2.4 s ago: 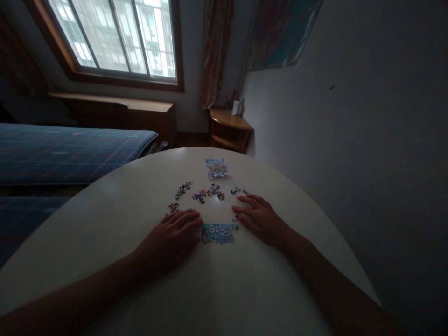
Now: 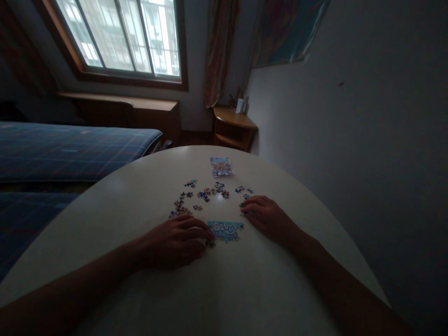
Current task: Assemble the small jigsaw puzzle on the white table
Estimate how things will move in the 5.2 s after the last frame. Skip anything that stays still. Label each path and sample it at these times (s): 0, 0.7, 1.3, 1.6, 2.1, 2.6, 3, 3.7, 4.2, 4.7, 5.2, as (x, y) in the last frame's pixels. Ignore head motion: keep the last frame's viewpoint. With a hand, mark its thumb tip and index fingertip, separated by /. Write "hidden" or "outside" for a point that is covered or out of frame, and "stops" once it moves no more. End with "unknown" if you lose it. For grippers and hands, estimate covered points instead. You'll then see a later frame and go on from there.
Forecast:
small multicolored puzzle piece: hidden hidden hidden hidden hidden hidden hidden (215, 190) (221, 201) (237, 212) (254, 221)
left hand: (202, 251)/(207, 252) (199, 251)/(209, 251) (200, 250)/(209, 248) (200, 249)/(210, 248) (199, 241)/(206, 242) (194, 215)/(201, 213) (195, 218)/(201, 217) (200, 239)/(210, 237) (200, 237)/(211, 236) (202, 243)/(212, 242) (201, 243)/(211, 243)
right hand: (247, 214)/(242, 212) (226, 257)/(215, 248) (225, 261)/(214, 247) (224, 263)/(213, 247) (224, 262)/(214, 247) (224, 262)/(214, 247) (225, 262)/(214, 247) (218, 194)/(215, 188) (221, 205)/(219, 205) (242, 212)/(236, 212) (260, 222)/(257, 226)

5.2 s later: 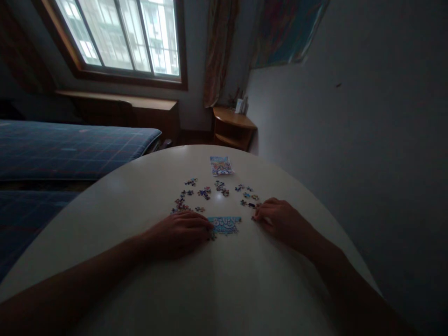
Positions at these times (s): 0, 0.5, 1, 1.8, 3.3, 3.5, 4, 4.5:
small multicolored puzzle piece: (253, 218) (214, 248) (216, 246) (217, 248) (219, 238) (220, 238) (219, 237) (227, 234)
right hand: (259, 220)/(256, 223) (226, 255)/(215, 253) (225, 251)/(221, 245) (223, 250)/(221, 247) (223, 239)/(219, 235) (224, 240)/(219, 235) (223, 240)/(217, 235) (232, 237)/(227, 235)

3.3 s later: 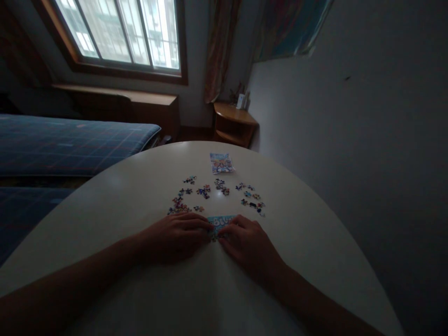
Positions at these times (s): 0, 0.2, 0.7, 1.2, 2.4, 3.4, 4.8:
small multicolored puzzle piece: (218, 238) (219, 238) (218, 237) (227, 234) (236, 232) (237, 229) (225, 237)
right hand: (222, 239)/(219, 235) (223, 240)/(219, 235) (222, 240)/(216, 235) (232, 237)/(227, 235) (240, 236)/(240, 232) (243, 233)/(239, 228) (231, 238)/(229, 237)

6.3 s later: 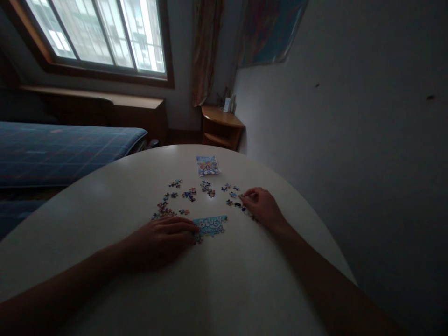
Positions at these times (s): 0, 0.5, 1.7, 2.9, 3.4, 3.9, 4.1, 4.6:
small yellowish puzzle piece: (241, 197) (236, 199) (220, 237) (220, 236) (218, 236) (220, 236) (221, 236) (220, 241)
right hand: (242, 197)/(244, 197) (239, 200)/(235, 198) (223, 243)/(222, 232) (223, 239)/(225, 238) (223, 240)/(220, 240) (223, 239)/(221, 241) (230, 235)/(226, 236) (238, 201)/(239, 186)

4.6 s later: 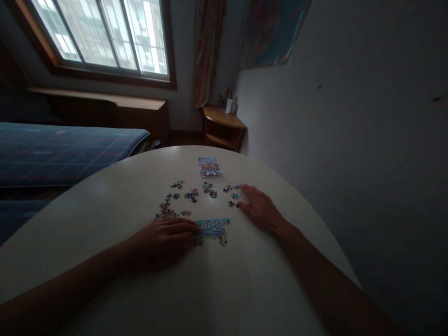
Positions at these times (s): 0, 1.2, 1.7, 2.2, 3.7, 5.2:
assembled blue puzzle section: (212, 228) (212, 228) (210, 230) (207, 223) (207, 219) (207, 219)
small yellowish puzzle piece: (223, 241) (223, 241) (221, 244) (218, 234) (219, 229) (218, 229)
small yellow-green puzzle piece: hidden hidden hidden hidden (239, 206) (236, 217)
small brownish puzzle piece: hidden (249, 226) (251, 227) (248, 223) (236, 233) (236, 233)
right hand: (240, 202)/(241, 187) (240, 215)/(233, 201) (246, 205)/(239, 203) (235, 227)/(228, 224) (239, 215)/(237, 208) (239, 219)/(238, 214)

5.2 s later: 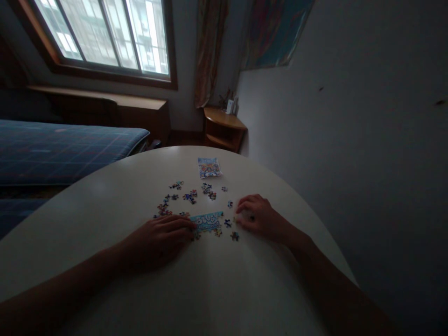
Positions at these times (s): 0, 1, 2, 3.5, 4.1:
small yellow-green puzzle piece: (236, 219) (208, 236) (202, 236) stops
right hand: (239, 221)/(238, 216) (212, 235)/(208, 236) (208, 235)/(204, 235) (245, 230)/(244, 231) (233, 230)/(228, 220)

